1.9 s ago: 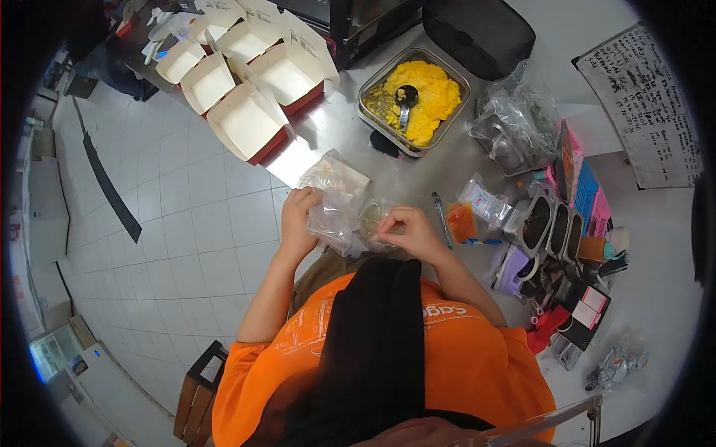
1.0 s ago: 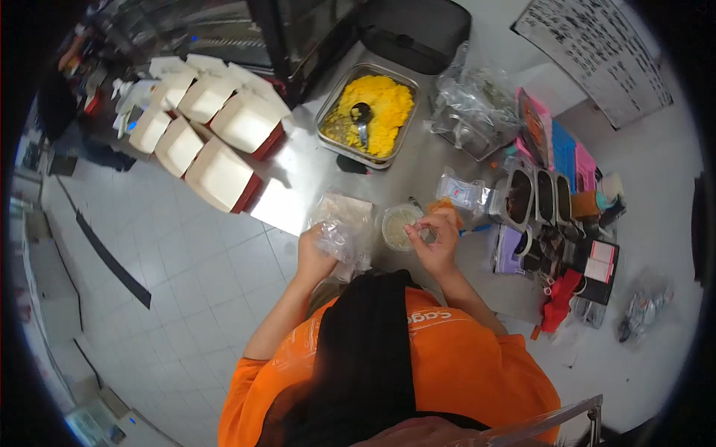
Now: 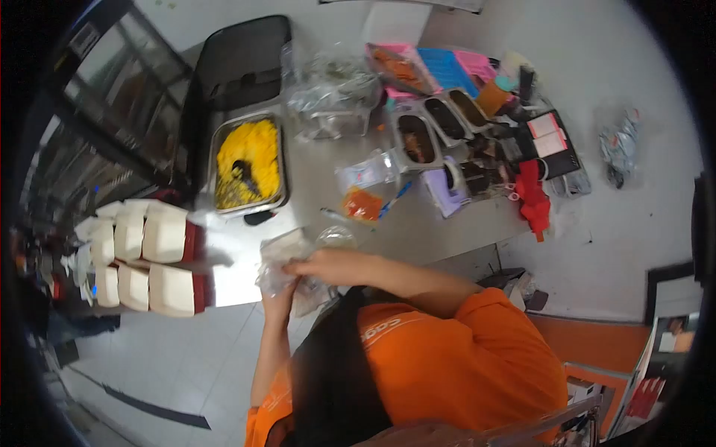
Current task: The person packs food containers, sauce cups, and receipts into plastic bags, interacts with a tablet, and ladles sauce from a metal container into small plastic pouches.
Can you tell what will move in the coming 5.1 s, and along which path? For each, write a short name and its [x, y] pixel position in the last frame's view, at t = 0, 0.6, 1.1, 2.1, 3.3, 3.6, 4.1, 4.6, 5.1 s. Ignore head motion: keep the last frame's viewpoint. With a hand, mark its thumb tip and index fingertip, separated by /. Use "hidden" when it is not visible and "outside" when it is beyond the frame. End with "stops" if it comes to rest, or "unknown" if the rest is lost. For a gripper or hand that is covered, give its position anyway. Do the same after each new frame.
clear plastic bag with food box and soup cup: [302, 261] [330, 252] [360, 242] [356, 245] [349, 250] [343, 251] [351, 255] [342, 262] [337, 258]
left hand: [298, 274]/[286, 265] [315, 261]/[299, 254] [335, 256]/[327, 255] [345, 252]/[326, 250] [344, 246]/[338, 251] [346, 252]/[338, 257] [347, 264]/[348, 250] [335, 253]/[329, 247] [329, 254]/[327, 247]
right hand: [309, 277]/[286, 266] [341, 275]/[308, 240] [370, 273]/[340, 243] [508, 142]/[504, 139] [391, 244]/[393, 239] [380, 248]/[380, 243] [368, 259]/[364, 248] [354, 253]/[346, 242] [348, 277]/[343, 272]

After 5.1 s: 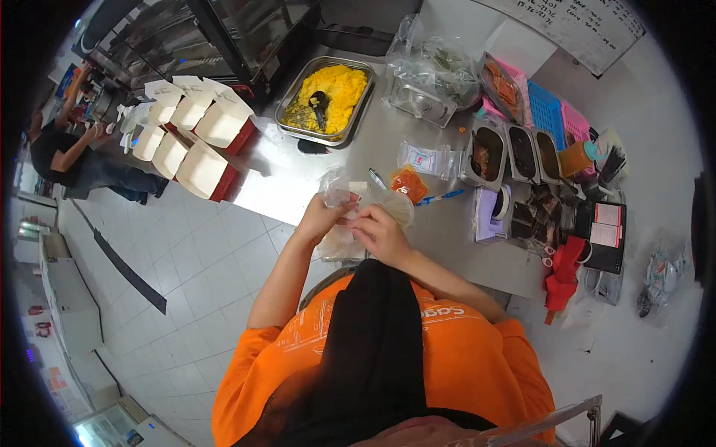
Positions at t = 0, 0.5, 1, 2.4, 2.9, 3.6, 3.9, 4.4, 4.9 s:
clear plastic bag with food box and soup cup: [357, 210] [359, 214] [360, 215] [372, 213] [377, 209] [353, 213] [339, 209] [335, 209] [355, 210]
left hand: [352, 203]/[354, 197] [353, 205]/[354, 202] [352, 209]/[354, 205] [360, 201]/[359, 203] [361, 203]/[361, 200] [335, 193]/[332, 189] [328, 197]/[323, 203] [319, 197]/[316, 201] [337, 201]/[333, 196]
right hand: [357, 232]/[354, 224] [360, 217]/[364, 202] [361, 217]/[360, 205] [501, 240]/[500, 239] [506, 233]/[519, 224] [572, 228]/[587, 221] [590, 210]/[602, 204] stops

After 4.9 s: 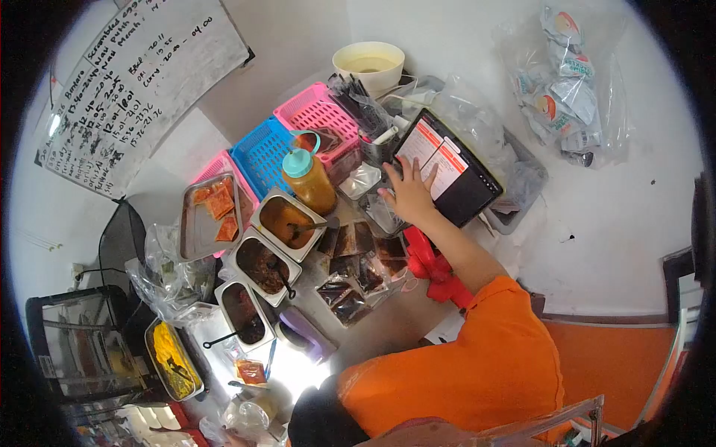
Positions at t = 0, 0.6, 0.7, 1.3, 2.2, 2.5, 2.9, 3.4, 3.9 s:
left hand: [229, 430]/[228, 425] [226, 427]/[225, 425] [229, 430]/[224, 426] [222, 420]/[217, 419] [412, 431]/[412, 417] [459, 421]/[461, 409] [487, 403]/[486, 392] [503, 389]/[501, 380] [504, 388]/[502, 380]
right hand: [382, 190]/[388, 164] [382, 185]/[390, 159] [379, 193]/[383, 166] [387, 234]/[391, 201] outside unknown

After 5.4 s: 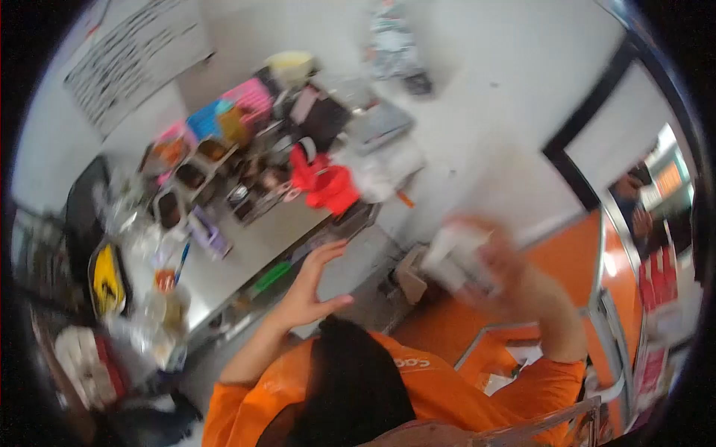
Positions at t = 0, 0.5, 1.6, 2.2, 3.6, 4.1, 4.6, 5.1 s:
clear plastic bag with food box and soup cup: [160, 326] [160, 326] [160, 326] [160, 326] [151, 337] [150, 322] [265, 206] [469, 177]
white printed receipt: [459, 259] [160, 334] [148, 325] [151, 328] [161, 340] [203, 323] [332, 265] [427, 228]
left hand: [350, 295]/[345, 255] [175, 334]/[167, 317] [153, 343]/[144, 340] [159, 350]/[150, 347] [162, 361]/[156, 361] [151, 350]/[138, 348] [298, 309]/[276, 278] [388, 200]/[383, 190]
right hand: [464, 287]/[464, 245] [159, 304]/[150, 249] [135, 313]/[126, 300] [169, 349]/[176, 353] [126, 336]/[124, 319] [122, 311]/[131, 310] [243, 147]/[249, 166] [519, 135]/[508, 134]

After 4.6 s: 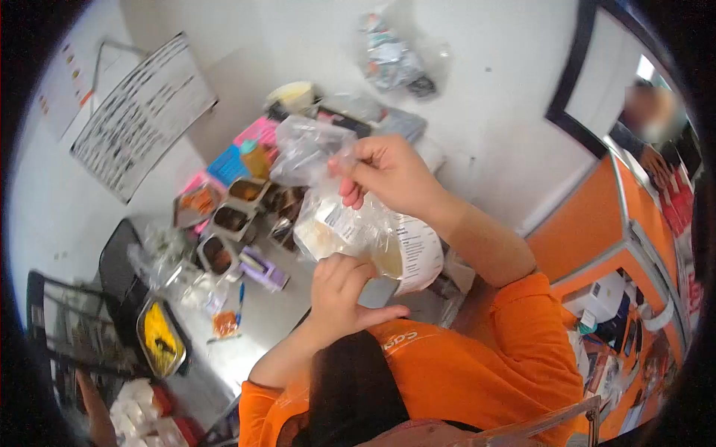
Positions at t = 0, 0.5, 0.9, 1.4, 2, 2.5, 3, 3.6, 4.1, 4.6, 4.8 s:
clear plastic bag with food box and soup cup: [341, 218] [491, 159] [504, 178] [559, 182] [651, 163] hidden hidden hidden hidden hidden hidden
white printed receipt: [416, 253] [474, 209] [480, 202] [545, 195] [650, 161] hidden hidden hidden hidden hidden hidden
left hand: [397, 298]/[375, 274] [442, 191]/[436, 183] [463, 145]/[455, 138] [503, 173]/[484, 132] [450, 233]/[440, 208] [381, 278]/[367, 265] [344, 329]/[341, 318] [282, 376]/[282, 374] [233, 293]/[208, 276] [190, 298]/[194, 301] [177, 307]/[177, 312]
right hand: [332, 164]/[336, 181] [528, 111]/[520, 112] [563, 124]/[555, 122] [635, 127]/[629, 123] unknown

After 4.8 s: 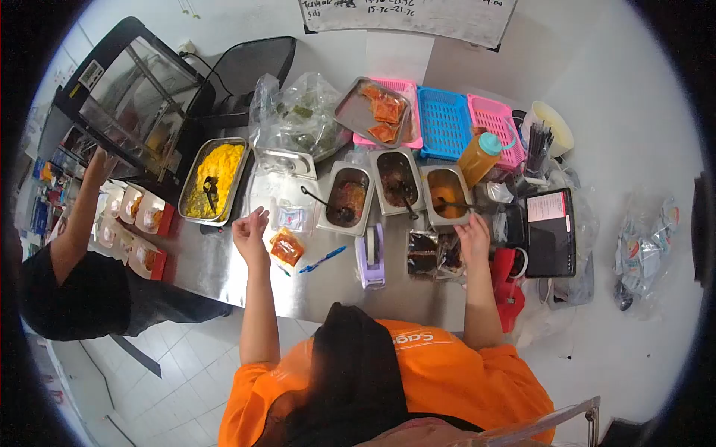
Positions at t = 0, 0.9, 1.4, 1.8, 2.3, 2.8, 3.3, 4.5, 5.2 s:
steel pan of orange sauce: [446, 194] [410, 300] [418, 316] stops
small black ladle: [453, 205] [409, 320] [411, 313] [411, 313] [411, 313] [411, 313] [425, 313] [427, 319] [429, 318]
small clear plastic pouch: [265, 212] [342, 291] [374, 337] [396, 326] [397, 322] [388, 339] [364, 338] [364, 337] hidden
left hand: [255, 214]/[250, 216] [337, 288]/[341, 284] [368, 350]/[388, 316] [391, 342]/[386, 338] [383, 330]/[376, 332] [388, 348]/[402, 328] [367, 352]/[375, 325] [367, 352]/[372, 324] unknown
right hand: [473, 218]/[470, 213] [410, 342]/[416, 331] [380, 347]/[383, 341] [393, 342]/[396, 337] [405, 337]/[412, 335] [406, 347]/[406, 333] [427, 323]/[429, 316] [436, 319]/[430, 316] [437, 319]/[434, 316]

